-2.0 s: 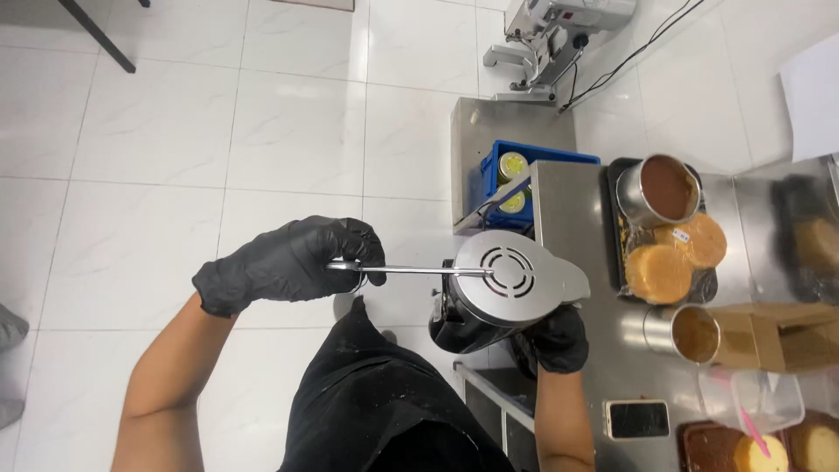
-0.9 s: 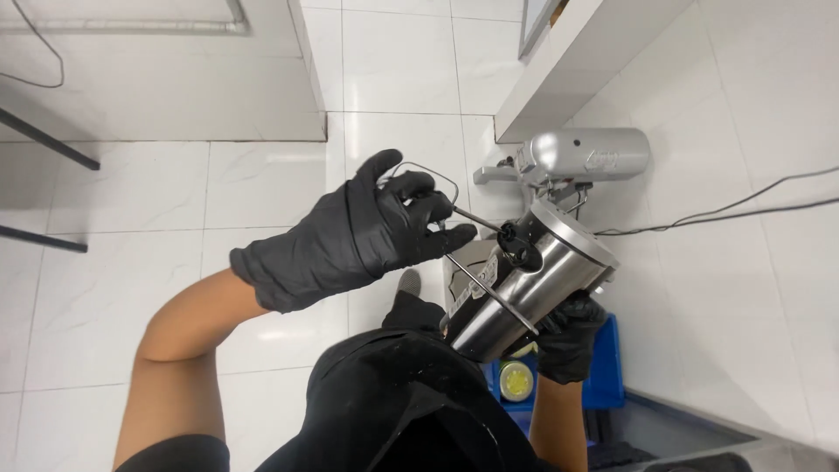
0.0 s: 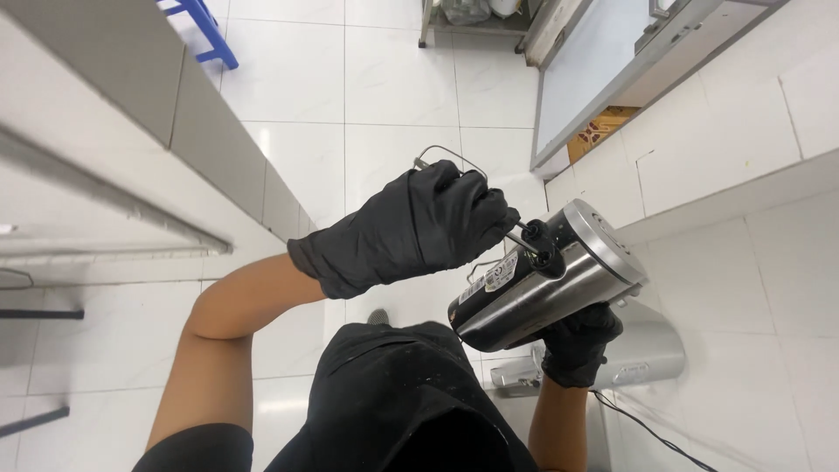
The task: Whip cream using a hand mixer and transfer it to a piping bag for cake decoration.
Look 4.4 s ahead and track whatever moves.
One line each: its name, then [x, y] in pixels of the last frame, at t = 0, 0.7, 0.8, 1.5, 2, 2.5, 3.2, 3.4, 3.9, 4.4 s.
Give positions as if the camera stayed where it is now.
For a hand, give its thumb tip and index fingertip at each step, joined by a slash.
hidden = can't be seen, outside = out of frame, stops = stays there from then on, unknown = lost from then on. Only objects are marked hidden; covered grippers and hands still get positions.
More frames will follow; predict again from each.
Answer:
silver and black electric hand mixer: [551, 282] [513, 94] [504, 88] outside outside outside outside outside outside outside
metal wire beater: [492, 226] outside outside outside outside outside outside outside outside outside
left hand: [495, 229]/[501, 204] [462, 3]/outside outside outside outside outside outside outside outside outside
right hand: [550, 301]/[567, 294] [512, 106]/[531, 82] [504, 97]/[521, 76] [455, 2]/outside outside outside outside outside outside outside

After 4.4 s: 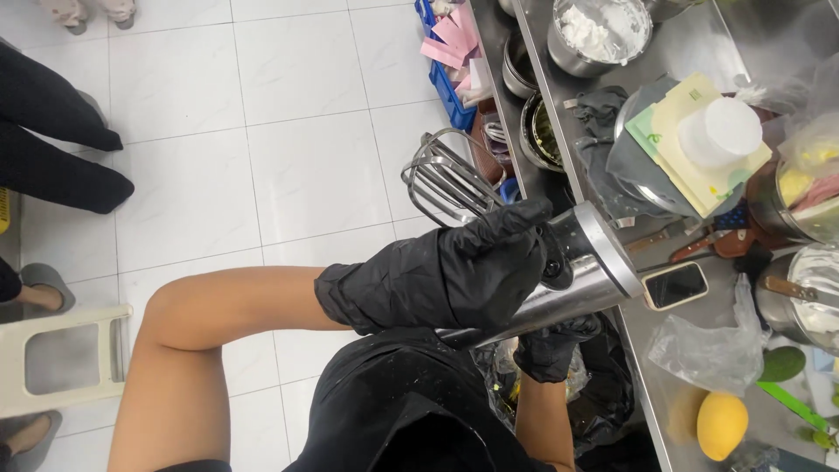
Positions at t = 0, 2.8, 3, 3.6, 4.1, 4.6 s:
silver and black electric hand mixer: [564, 278] outside outside outside outside outside
metal wire beater: [446, 194] outside outside outside outside outside
steel bowl of white whipped cream: [599, 31] outside outside outside outside outside
left hand: [506, 236]/[523, 217] outside outside outside outside outside
right hand: [533, 285]/[547, 268] outside outside outside outside outside

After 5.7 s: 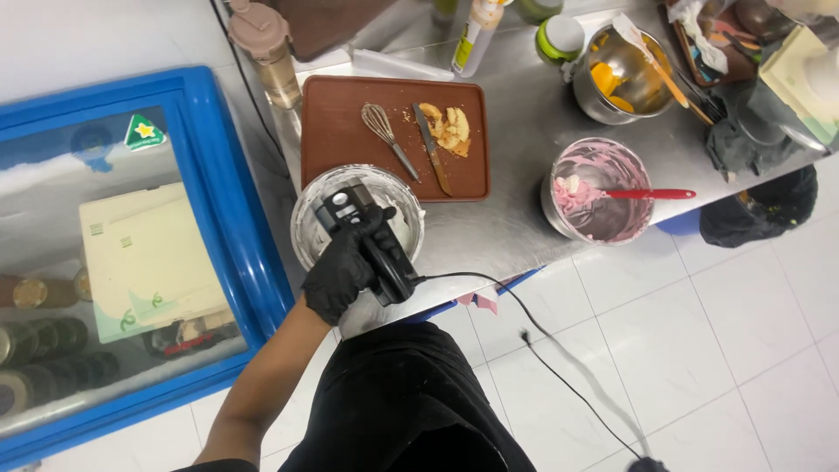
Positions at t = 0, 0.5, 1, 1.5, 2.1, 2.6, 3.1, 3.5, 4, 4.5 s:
silver and black electric hand mixer: [367, 239] [343, 217] [363, 233] [378, 241] [399, 233] [401, 225] [399, 191] [388, 210] [430, 217] [426, 247]
steel bowl of white whipped cream: [357, 223] [357, 223] [357, 223] [357, 223] [357, 223] [357, 223] [357, 223] [364, 225] [375, 225] [375, 225]
left hand: [380, 218]/[397, 216] [338, 174]/[349, 180] [360, 197]/[369, 200] [385, 214]/[395, 210] [410, 209]/[417, 221] [422, 198]/[426, 207] [473, 206]/[444, 181] [351, 262]/[342, 269] [347, 263]/[342, 259] [348, 266]/[341, 256]

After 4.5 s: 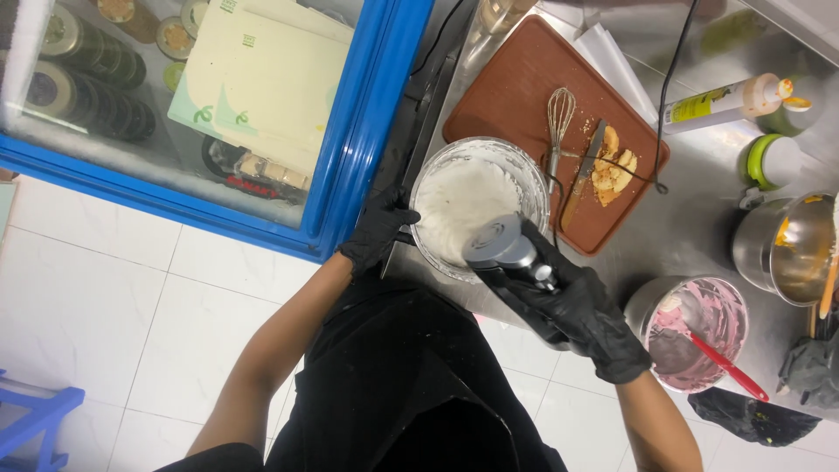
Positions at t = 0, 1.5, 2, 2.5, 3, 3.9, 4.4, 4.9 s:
silver and black electric hand mixer: [519, 275] [498, 242] [498, 239] [506, 236] [505, 242] [482, 263] [483, 271] [495, 263]
metal wire beater: hidden hidden [461, 184] [469, 183] [466, 192] [440, 228] stops
steel bowl of white whipped cream: [478, 208] [471, 213] [457, 199] [453, 191] [447, 195] [435, 186] [441, 190] [441, 192]
left hand: [418, 215]/[417, 201] [413, 231]/[410, 190] [397, 226]/[396, 192] [392, 220]/[393, 184] [385, 222]/[379, 175] [378, 219]/[382, 183] [381, 217]/[387, 181] [383, 224]/[386, 187]
right hand: [515, 285]/[532, 219] [492, 281]/[536, 234] [483, 281]/[527, 234] [489, 277]/[524, 232] [489, 278]/[526, 236] [476, 302]/[495, 255] [477, 307]/[503, 255] [499, 279]/[524, 236]

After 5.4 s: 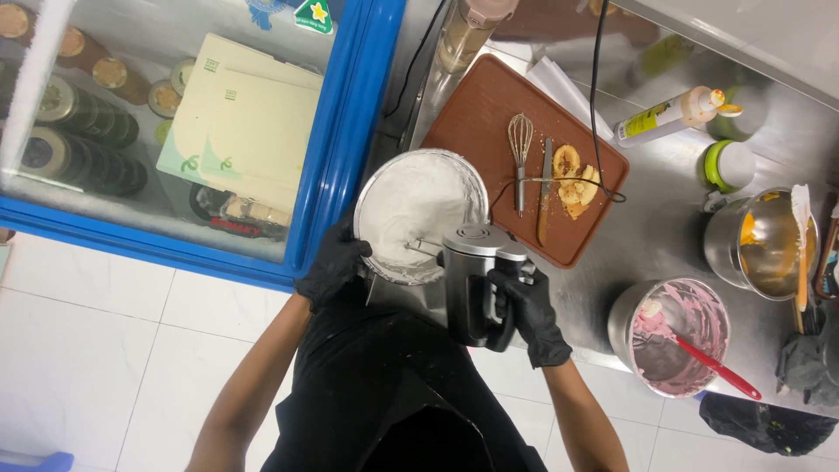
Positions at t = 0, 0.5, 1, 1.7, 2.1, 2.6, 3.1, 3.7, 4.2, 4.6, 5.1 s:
silver and black electric hand mixer: [480, 279] [449, 282] [442, 297] [487, 265] [472, 287] [485, 281] [488, 278] [500, 281] [488, 282] [459, 272] [470, 268]
metal wire beater: [421, 248] [404, 251] [402, 254] [443, 225] [435, 236] [426, 249] [428, 248] [440, 251] [421, 245] [404, 241] [413, 235]
right hand: [500, 277]/[501, 270] [460, 314]/[475, 263] [455, 331]/[473, 279] [471, 302]/[499, 253] [475, 326]/[493, 272] [485, 299]/[508, 250] [502, 279]/[504, 268] [508, 287]/[518, 257] [491, 301]/[512, 251] [474, 293]/[495, 244] [494, 264]/[496, 253]

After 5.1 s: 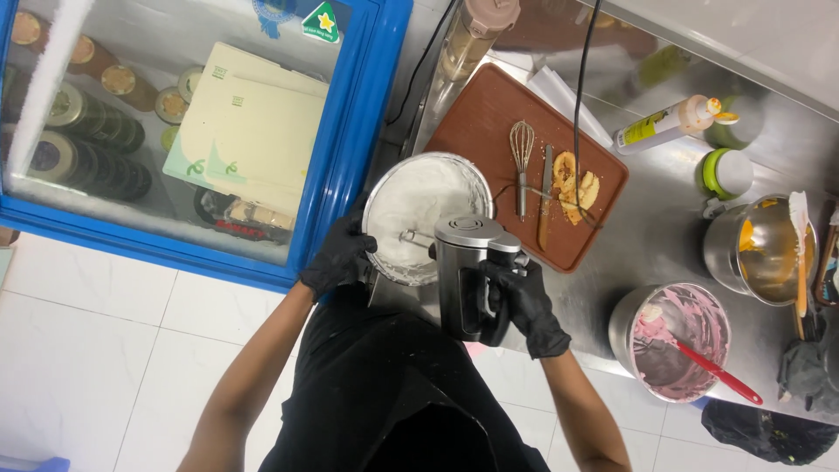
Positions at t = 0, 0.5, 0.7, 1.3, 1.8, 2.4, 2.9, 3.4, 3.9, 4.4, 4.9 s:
silver and black electric hand mixer: [472, 273] [475, 273] [506, 277] [487, 263] [490, 277] [491, 262] [499, 267] [499, 282] [486, 287] [469, 285] [442, 301]
metal wire beater: [416, 240] [419, 238] [425, 235] [446, 226] [446, 224] [446, 221] [442, 240] [439, 256] [425, 261] [415, 257] [405, 258]
right hand: [496, 269]/[497, 258] [494, 276]/[494, 261] [509, 270]/[514, 255] [475, 298]/[505, 250] [483, 312]/[513, 258] [480, 296]/[504, 247] [493, 293]/[517, 247] [506, 280]/[514, 262] [499, 295]/[502, 267] [478, 308]/[503, 249] [457, 335]/[478, 275]

